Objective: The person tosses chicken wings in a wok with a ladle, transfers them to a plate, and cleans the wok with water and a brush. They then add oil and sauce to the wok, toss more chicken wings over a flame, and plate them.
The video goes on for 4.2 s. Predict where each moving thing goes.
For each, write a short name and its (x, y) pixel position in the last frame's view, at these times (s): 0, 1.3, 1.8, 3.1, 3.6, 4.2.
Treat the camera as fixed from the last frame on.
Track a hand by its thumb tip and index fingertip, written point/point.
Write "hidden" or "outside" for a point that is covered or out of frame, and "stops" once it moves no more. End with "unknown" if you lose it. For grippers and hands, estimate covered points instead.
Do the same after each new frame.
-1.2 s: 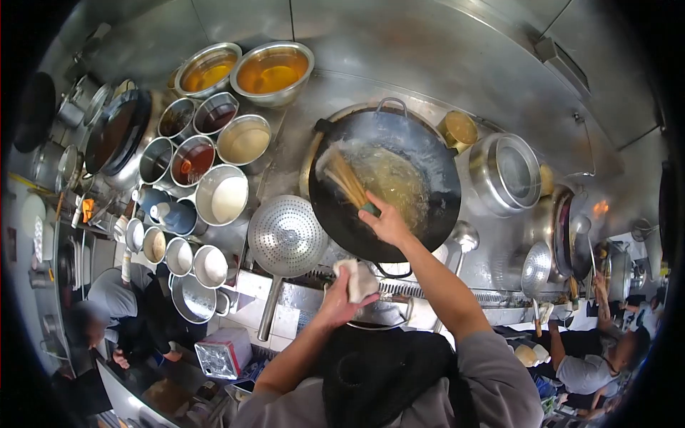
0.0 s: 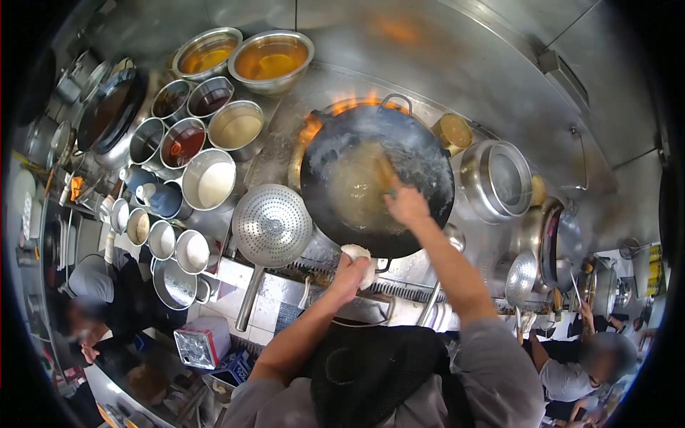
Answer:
bamboo wok brush: (389, 178) (386, 148) (428, 206) (366, 211) (346, 163) (386, 227)
right hand: (388, 195)/(396, 176) (383, 172)/(397, 153) (443, 219)/(438, 199) (378, 241)/(378, 211) (350, 184)/(357, 170) (403, 252)/(403, 225)

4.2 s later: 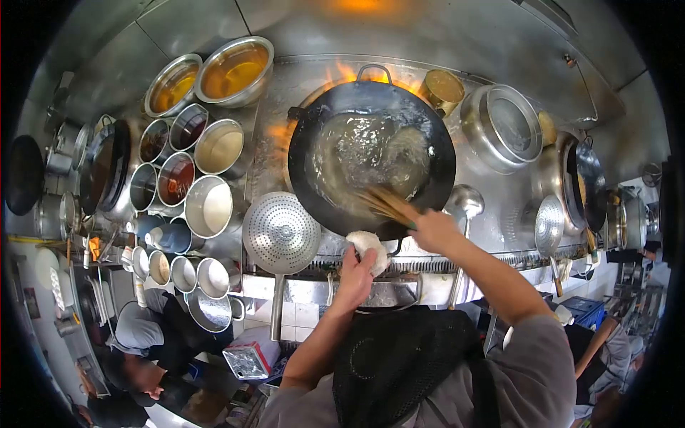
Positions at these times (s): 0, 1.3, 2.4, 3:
black wok: (371, 162) (382, 185) (440, 179) (372, 168)
bamboo wok brush: (392, 208) (458, 291) (435, 247) (529, 205)
left hand: (372, 247)/(371, 235) (375, 258)/(374, 251) (393, 283)/(377, 264) (361, 241)/(355, 231)
right hand: (415, 230)/(409, 202) (450, 320)/(477, 299) (440, 288)/(451, 254) (516, 239)/(541, 225)

